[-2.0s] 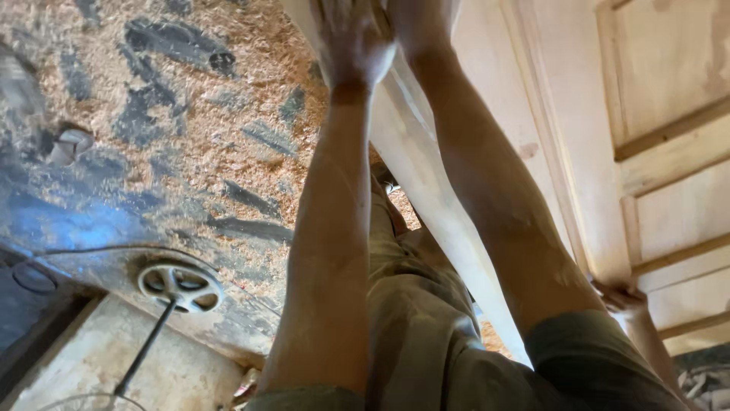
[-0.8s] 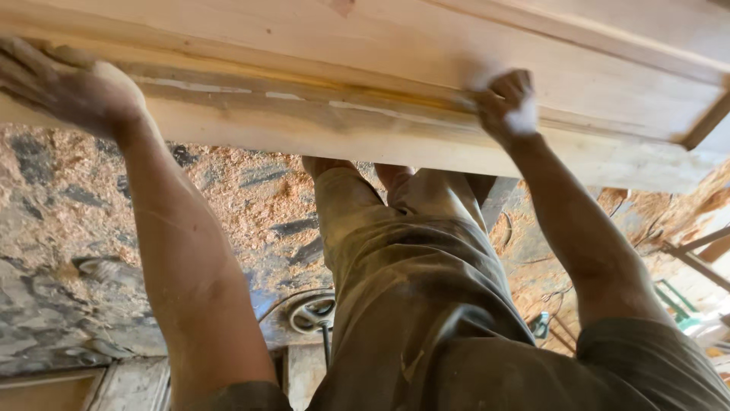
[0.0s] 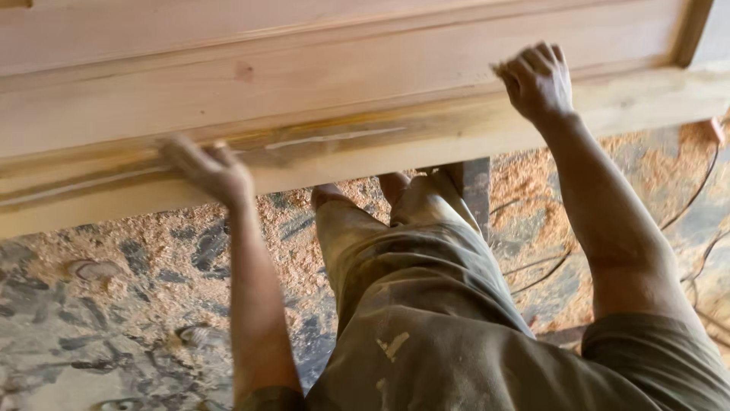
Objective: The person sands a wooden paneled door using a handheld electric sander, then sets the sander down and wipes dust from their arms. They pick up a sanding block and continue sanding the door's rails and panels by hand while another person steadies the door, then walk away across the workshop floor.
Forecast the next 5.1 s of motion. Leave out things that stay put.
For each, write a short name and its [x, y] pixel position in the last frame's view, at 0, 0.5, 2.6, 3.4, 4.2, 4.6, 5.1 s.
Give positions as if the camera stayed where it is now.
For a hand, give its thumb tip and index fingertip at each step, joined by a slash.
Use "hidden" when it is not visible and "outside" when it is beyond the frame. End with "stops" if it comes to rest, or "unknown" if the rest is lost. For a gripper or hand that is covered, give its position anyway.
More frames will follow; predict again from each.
folded dark red sandpaper: [500, 71] [426, 32] [295, 29] [681, 135] [465, 331] [507, 314] [502, 326]
left hand: [205, 134]/[158, 131] [312, 102]/[272, 81] [316, 96]/[275, 80] [305, 101]/[265, 80] [318, 130]/[286, 95] [319, 135]/[285, 104] [338, 200]/[315, 186]
right hand: [495, 69]/[507, 74] [431, 40]/[429, 37] [320, 29]/[316, 16] [672, 117]/[670, 122] [465, 326]/[468, 326] [504, 316]/[504, 318] [503, 320]/[507, 324]

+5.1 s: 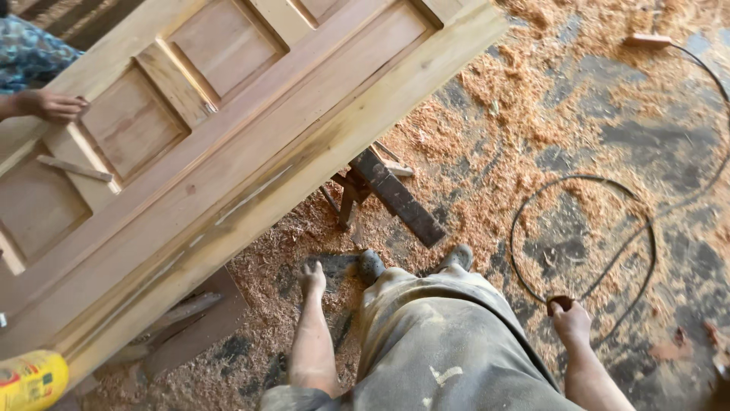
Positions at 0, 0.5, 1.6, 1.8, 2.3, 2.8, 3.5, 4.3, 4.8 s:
folded dark red sandpaper: [559, 304] [581, 238] [542, 142] [551, 121] [579, 80] [690, 42] outside outside [693, 169]
left hand: [316, 260]/[300, 263] [412, 237]/[407, 243] [540, 136]/[533, 143] [549, 115]/[541, 123] [573, 77]/[568, 88] [688, 35]/[681, 46] outside outside outside/[724, 167]
right hand: [551, 296]/[565, 301] [572, 232]/[581, 236] [622, 185]/[612, 191] [617, 133]/[609, 137] [603, 54]/[592, 58] [705, 31]/[695, 39] outside outside [680, 180]/[669, 189]

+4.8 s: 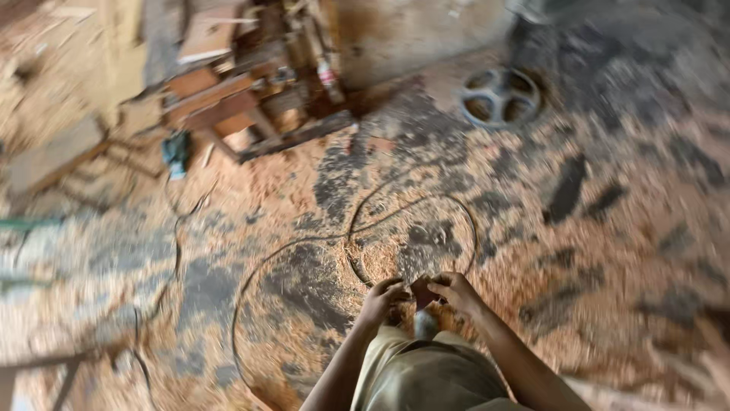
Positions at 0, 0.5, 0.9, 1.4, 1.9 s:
folded dark red sandpaper: [422, 291] [485, 331] [512, 360] [584, 410] outside
left hand: [396, 288]/[402, 283] [473, 315]/[478, 317] [502, 348]/[507, 350] [568, 396]/[567, 398] outside
right hand: [429, 285]/[431, 280] [498, 324]/[501, 324] [519, 361]/[518, 357] [585, 408]/[581, 404] outside

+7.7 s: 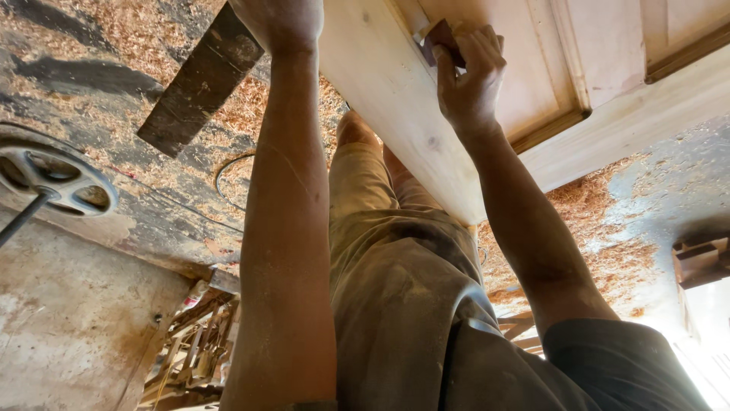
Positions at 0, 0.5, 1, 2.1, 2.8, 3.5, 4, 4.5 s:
folded dark red sandpaper: [441, 43] [422, 26] hidden [423, 2] [267, 52] outside outside hidden
right hand: [441, 47]/[454, 59] [438, 47]/[441, 37] outside [420, 3]/[430, 6] [257, 51]/[270, 36] outside outside unknown

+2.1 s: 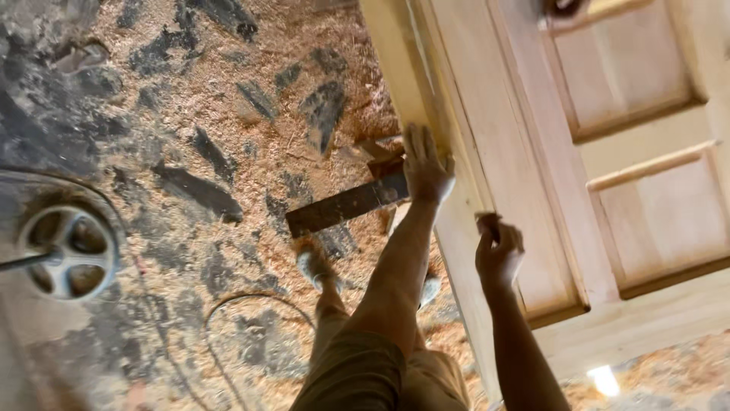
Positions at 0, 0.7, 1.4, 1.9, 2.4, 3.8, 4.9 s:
folded dark red sandpaper: [488, 225] [388, 219] [307, 149] outside outside outside hidden
left hand: [452, 150]/[422, 123] [163, 362]/[148, 364] [185, 271]/[198, 283] [35, 19]/[41, 19] outside outside outside
right hand: [487, 224]/[491, 228] [385, 215]/[393, 212] [298, 134]/[309, 138] outside outside outside outside

